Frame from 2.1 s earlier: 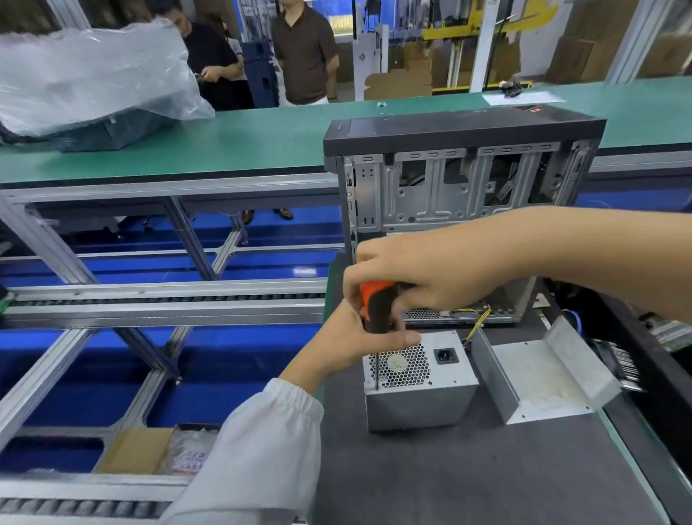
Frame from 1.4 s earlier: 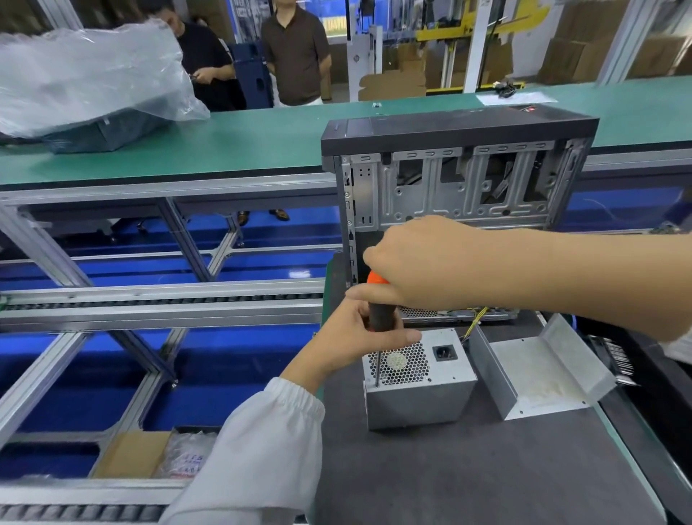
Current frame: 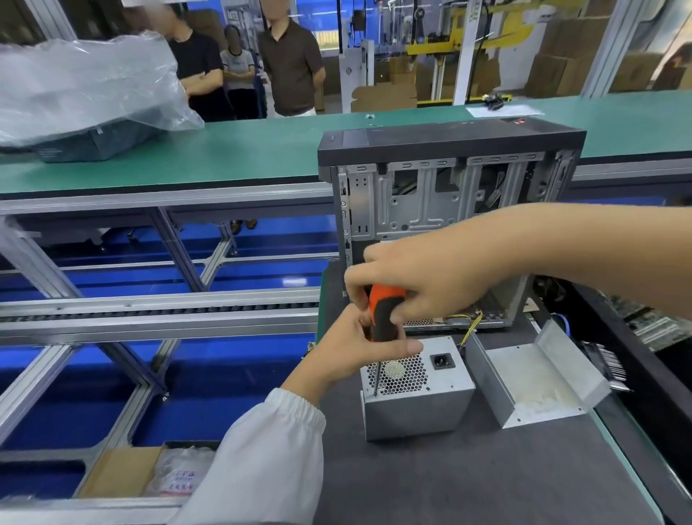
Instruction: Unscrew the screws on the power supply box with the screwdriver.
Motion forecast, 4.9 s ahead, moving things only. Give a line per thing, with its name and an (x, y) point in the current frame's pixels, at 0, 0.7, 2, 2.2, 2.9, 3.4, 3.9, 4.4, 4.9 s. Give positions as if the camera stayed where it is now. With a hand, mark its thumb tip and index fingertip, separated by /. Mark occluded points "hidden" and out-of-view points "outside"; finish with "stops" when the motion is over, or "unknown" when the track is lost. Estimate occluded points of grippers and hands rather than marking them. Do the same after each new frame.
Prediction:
orange and black screwdriver: (383, 325) (384, 322) (373, 333) (371, 330) (369, 339) (374, 330) (364, 329) (369, 325) (391, 307)
left hand: (420, 348)/(400, 345) (406, 346)/(410, 317) (380, 395)/(380, 391) (383, 395)/(378, 393) (389, 398)/(377, 393) (384, 396)/(384, 389) (387, 394)/(372, 390) (388, 380)/(363, 386) (385, 380)/(366, 383)
right hand: (379, 319)/(361, 305) (355, 303)/(386, 278) (374, 318)/(346, 316) (321, 325)/(363, 287) (300, 301)/(362, 294) (363, 322)/(356, 308) (347, 323)/(340, 300) (349, 307)/(341, 279) (371, 278)/(368, 254)

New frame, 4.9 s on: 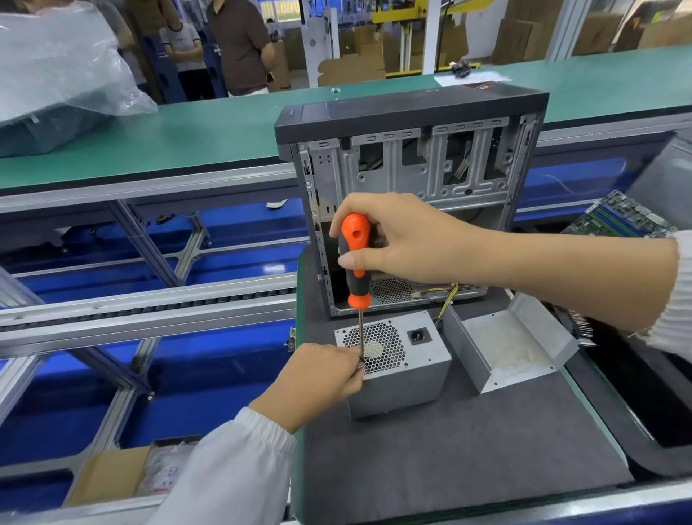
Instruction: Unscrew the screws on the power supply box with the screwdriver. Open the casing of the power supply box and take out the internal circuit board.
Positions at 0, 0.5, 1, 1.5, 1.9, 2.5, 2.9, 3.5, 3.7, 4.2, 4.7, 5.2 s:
orange and black screwdriver: (359, 288) (412, 273) (485, 335) (494, 381) (489, 375) (485, 383) (469, 383) (507, 399) (511, 393) (450, 382) (435, 367) (414, 357)
grey metal power supply box: (395, 363) (395, 363) (395, 363) (390, 361) (391, 360) (396, 377) (398, 377) (398, 391) stops
black cooling fan: hidden hidden hidden hidden hidden (375, 344) (386, 362) (387, 402) (387, 401) (377, 368) (345, 363) (354, 368)
left hand: (363, 361)/(344, 366) (365, 342)/(336, 364) (328, 342)/(330, 343) (344, 355)/(339, 375) (331, 334)/(355, 359) (346, 338)/(339, 380) (358, 354)/(351, 387) (364, 392)/(340, 420) (387, 407)/(365, 389) (370, 352)/(366, 354) (343, 331)/(359, 350) (346, 334)/(364, 350)
right hand: (336, 259)/(332, 235) (394, 224)/(403, 216) (455, 291)/(457, 290) (414, 318)/(431, 350) (415, 339)/(432, 353) (423, 381)/(428, 378) (434, 405)/(454, 396) (436, 406)/(431, 397) (440, 378)/(431, 378) (437, 393)/(428, 398) (421, 371)/(416, 377) (397, 355)/(389, 349)

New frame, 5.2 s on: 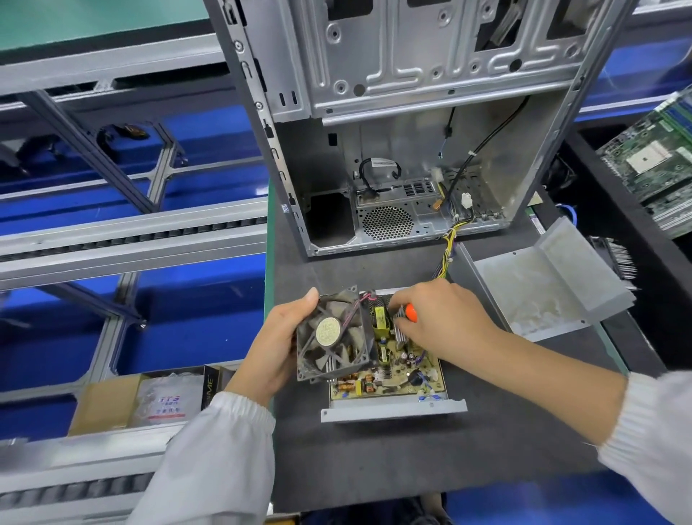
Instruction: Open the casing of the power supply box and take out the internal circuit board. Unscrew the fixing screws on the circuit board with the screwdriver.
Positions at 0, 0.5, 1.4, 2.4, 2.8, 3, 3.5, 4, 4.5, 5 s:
orange and black screwdriver: (412, 314) (484, 354) (645, 319) (517, 265) (530, 380) (528, 383) (558, 378) (486, 342) (550, 353) (532, 339)
grey metal power supply box: (389, 359) (389, 359) (389, 359) (389, 359) (377, 358) (380, 354) (403, 348) stops
black cooling fan: (331, 333) (333, 324) (493, 246) (513, 294) (506, 282) stops
small silver screws: hidden hidden hidden (318, 312) (293, 383) hidden hidden hidden hidden hidden
left hand: (320, 289)/(346, 306) (317, 282)/(341, 303) (430, 235)/(435, 246) (310, 282)/(342, 285) (275, 358)/(313, 363) (304, 373)/(323, 380) (316, 391)/(338, 380) (322, 382)/(333, 363) (348, 405)/(360, 386) (341, 406)/(351, 389)
right hand: (390, 312)/(381, 302) (394, 331)/(403, 336) (545, 257)/(570, 263) (502, 270)/(508, 282) (395, 430)/(400, 387) (403, 406)/(417, 387) (425, 398)/(436, 382) (430, 354)/(445, 355) (474, 271)/(480, 298) (486, 269)/(487, 288)

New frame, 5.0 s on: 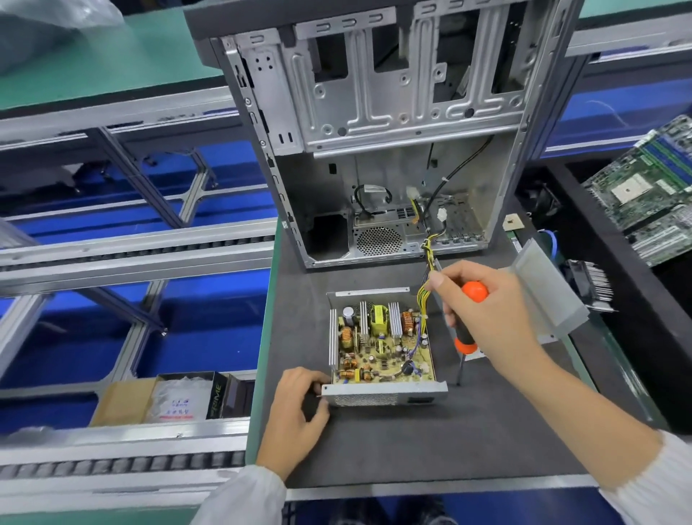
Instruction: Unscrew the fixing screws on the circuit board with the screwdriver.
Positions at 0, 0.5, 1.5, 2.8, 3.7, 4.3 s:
orange and black screwdriver: (466, 333) (449, 323) (474, 309) (465, 314) (467, 309) (465, 305)
left hand: (321, 399)/(330, 384) (307, 385)/(327, 375) (416, 362)/(426, 349) (410, 365)/(422, 359) (392, 333)/(404, 334) (394, 336)/(407, 337)
right hand: (431, 275)/(431, 290) (425, 328)/(425, 308) (468, 305)/(468, 282) (454, 322)/(459, 290) (459, 314)/(467, 285) (435, 309)/(453, 294)

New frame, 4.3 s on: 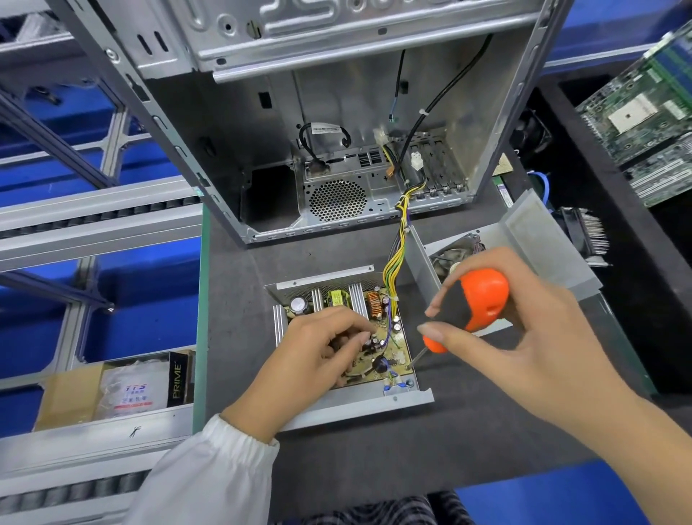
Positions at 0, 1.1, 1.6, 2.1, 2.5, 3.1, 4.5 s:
orange and black screwdriver: (465, 319) (424, 323) (429, 324) (441, 314) (439, 324) (439, 324) (442, 329)
left hand: (362, 335)/(379, 340) (415, 334)/(428, 323) (422, 348)/(418, 335) (423, 346)/(415, 331) (431, 344)/(427, 337) (438, 343)/(443, 340) (436, 348)/(441, 344)
right hand: (421, 330)/(445, 296) (416, 350)/(401, 322) unknown

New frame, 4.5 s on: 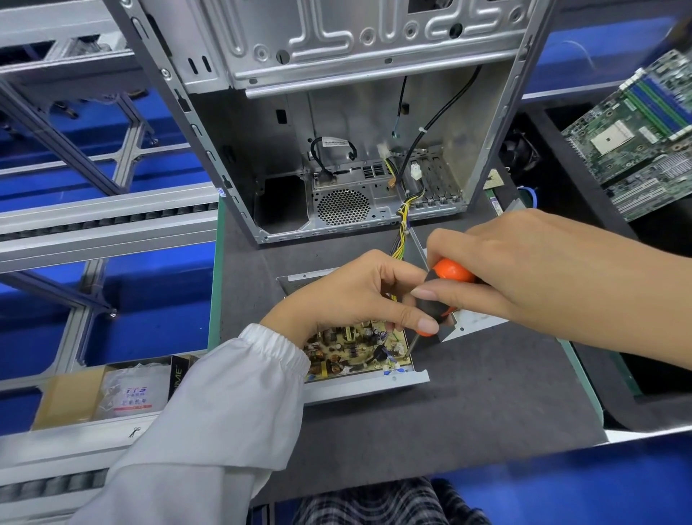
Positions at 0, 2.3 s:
orange and black screwdriver: (436, 302) (428, 321)
left hand: (431, 328)/(435, 319) (446, 342)/(451, 321)
right hand: (434, 297)/(425, 264) (393, 305)/(422, 280)

